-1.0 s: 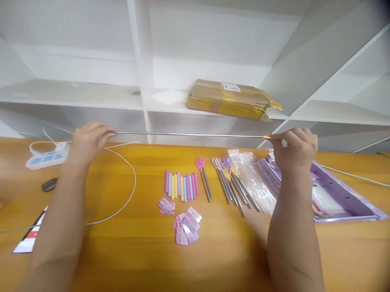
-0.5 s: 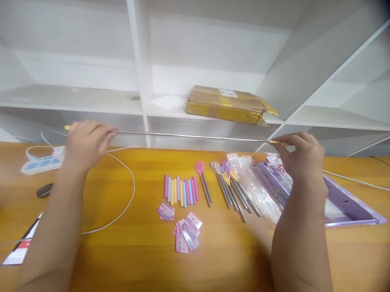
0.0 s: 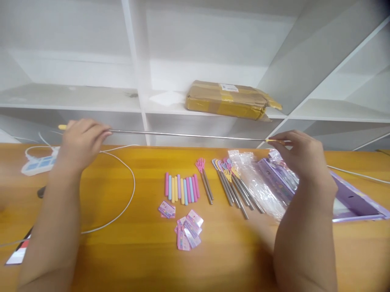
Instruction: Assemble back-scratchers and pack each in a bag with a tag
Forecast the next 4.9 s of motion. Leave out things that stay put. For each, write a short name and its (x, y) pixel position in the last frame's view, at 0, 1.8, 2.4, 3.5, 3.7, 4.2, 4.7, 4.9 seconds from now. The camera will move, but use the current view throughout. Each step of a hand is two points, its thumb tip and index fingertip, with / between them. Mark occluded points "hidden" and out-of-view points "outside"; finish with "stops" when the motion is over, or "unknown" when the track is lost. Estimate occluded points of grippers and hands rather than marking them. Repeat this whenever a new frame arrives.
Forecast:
yellow telescopic back-scratcher: (177, 135) (165, 167) (164, 168) (168, 132) (170, 131) (175, 133) (178, 138) (178, 139)
left hand: (111, 132)/(109, 131) (163, 166)/(168, 165) (170, 170)/(171, 168) (97, 131)/(93, 132) (105, 133)/(101, 133) (118, 133)/(114, 133) (124, 137)/(121, 137) (124, 139)/(121, 139)
right hand: (269, 143)/(270, 141) (203, 163)/(191, 161) (192, 168)/(190, 169) (278, 131)/(281, 138) (277, 131)/(284, 127) (267, 135)/(261, 131) (265, 142)/(257, 140) (266, 141)/(258, 139)

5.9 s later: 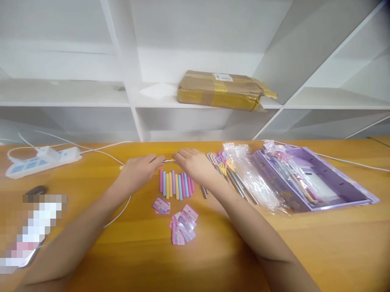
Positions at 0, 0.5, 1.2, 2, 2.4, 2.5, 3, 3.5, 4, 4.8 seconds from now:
yellow telescopic back-scratcher: (156, 162) (155, 163) (166, 132) (173, 143) (176, 144) (176, 144) (173, 143) (160, 166) (160, 166) (157, 163)
left hand: (159, 165)/(162, 161) (158, 165)/(162, 161) (101, 134)/(105, 135) (123, 145)/(125, 146) (125, 145)/(128, 146) (124, 145)/(128, 146) (126, 146)/(131, 147) (161, 167)/(162, 170) (157, 169)/(168, 165) (153, 165)/(167, 161)
right hand: (173, 162)/(177, 162) (179, 160)/(178, 164) (252, 128)/(247, 130) (247, 142)/(240, 138) (247, 146)/(242, 141) (246, 145)/(241, 141) (242, 146)/(237, 142) (187, 164)/(183, 166) (177, 166)/(182, 167) (180, 160)/(175, 160)

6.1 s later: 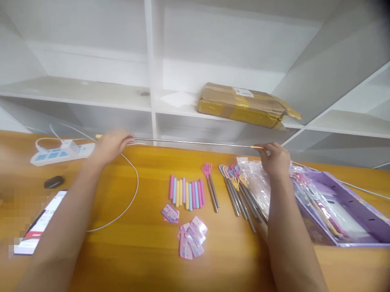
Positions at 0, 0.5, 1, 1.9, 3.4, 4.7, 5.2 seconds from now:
yellow telescopic back-scratcher: (183, 142) (188, 142) (193, 148) (175, 169) (183, 191) (156, 184) (163, 184)
left hand: (132, 138)/(133, 139) (131, 138)/(132, 140) (148, 147)/(147, 149) (172, 170)/(171, 174) (165, 192)/(174, 191) (157, 187)/(161, 172) (161, 192)/(169, 181)
right hand: (258, 147)/(256, 146) (271, 146)/(271, 145) (260, 153)/(260, 151) (212, 164)/(208, 160) (234, 197)/(226, 199) (272, 197)/(282, 192) (274, 202)/(278, 202)

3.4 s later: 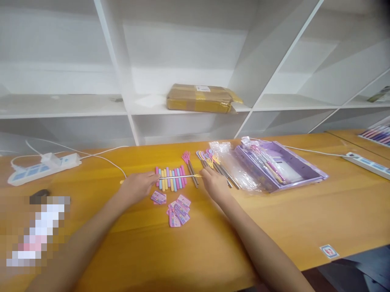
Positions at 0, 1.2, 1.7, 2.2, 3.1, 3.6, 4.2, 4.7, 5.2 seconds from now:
yellow telescopic back-scratcher: (166, 178) (142, 178) (148, 177) (150, 179) (160, 199) (154, 202) (175, 200) (195, 205) (192, 212)
clear plastic bag: hidden hidden (229, 162) (230, 161) (158, 181) (149, 186) (160, 208) (126, 178) (138, 182)
left hand: (150, 182)/(159, 180) (143, 179)/(145, 167) (147, 183)/(153, 174) (149, 186)/(157, 179) (171, 204)/(172, 199) (167, 201)/(169, 204) (173, 221)/(175, 225) (144, 183)/(145, 187) (162, 198)/(161, 194)
right hand: (207, 174)/(202, 178) (236, 169)/(244, 164) (240, 173)/(243, 172) (237, 173)/(248, 165) (167, 208)/(166, 194) (170, 200)/(168, 191) (175, 192)/(176, 198) (197, 191)/(192, 208) (181, 204)/(188, 215)

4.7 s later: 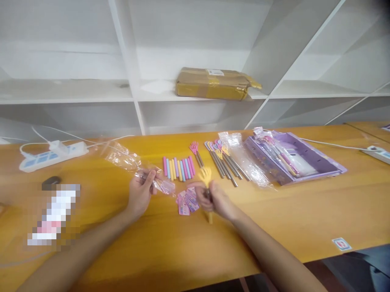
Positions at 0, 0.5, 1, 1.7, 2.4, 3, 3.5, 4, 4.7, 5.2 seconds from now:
yellow telescopic back-scratcher: (208, 195) (204, 201) (201, 199) (199, 201) (184, 187) (170, 191) (162, 186) (162, 182) (164, 181) (170, 186)
clear plastic bag: (135, 165) (148, 170) (156, 179) (160, 180) (158, 177) (154, 182) (141, 179) (151, 176) (160, 176) (167, 181)
left hand: (154, 171)/(154, 175) (173, 186)/(171, 183) (169, 182)/(169, 186) (173, 188)/(174, 190) (167, 182)/(166, 185) (178, 193)/(180, 194) (180, 193)/(179, 199) (176, 189)/(177, 196) (185, 209)/(184, 216) (184, 206)/(184, 223)
right hand: (210, 181)/(204, 197) (193, 193)/(200, 204) (195, 196)/(191, 201) (191, 197)/(193, 205) (195, 190)/(191, 184) (190, 198)/(190, 178) (192, 197)/(186, 185) (191, 205)/(183, 189) (182, 215)/(180, 190) (183, 223)/(178, 198)

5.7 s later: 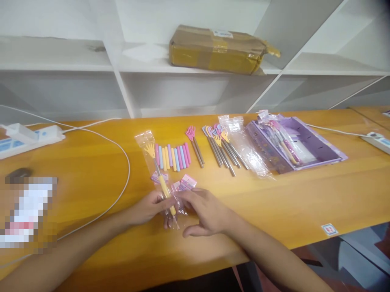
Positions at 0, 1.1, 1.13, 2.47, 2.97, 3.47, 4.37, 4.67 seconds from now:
yellow telescopic back-scratcher: (160, 178) (160, 175) (159, 175) (148, 177) (151, 178) (151, 180) (164, 175) (161, 171)
clear plastic bag: (158, 175) (158, 174) (157, 173) (141, 172) (147, 173) (146, 174) (160, 167) (156, 163)
left hand: (176, 199)/(176, 214) (172, 190)/(176, 199) (172, 190)/(177, 199) (180, 206)/(178, 210) (181, 208)/(178, 210) (182, 212)/(177, 214) (178, 208)/(176, 215) (175, 205)/(171, 211)
right hand: (179, 235)/(174, 197) (181, 216)/(178, 207) (182, 210)/(178, 208) (178, 202)/(184, 190) (178, 204)/(184, 212) unknown

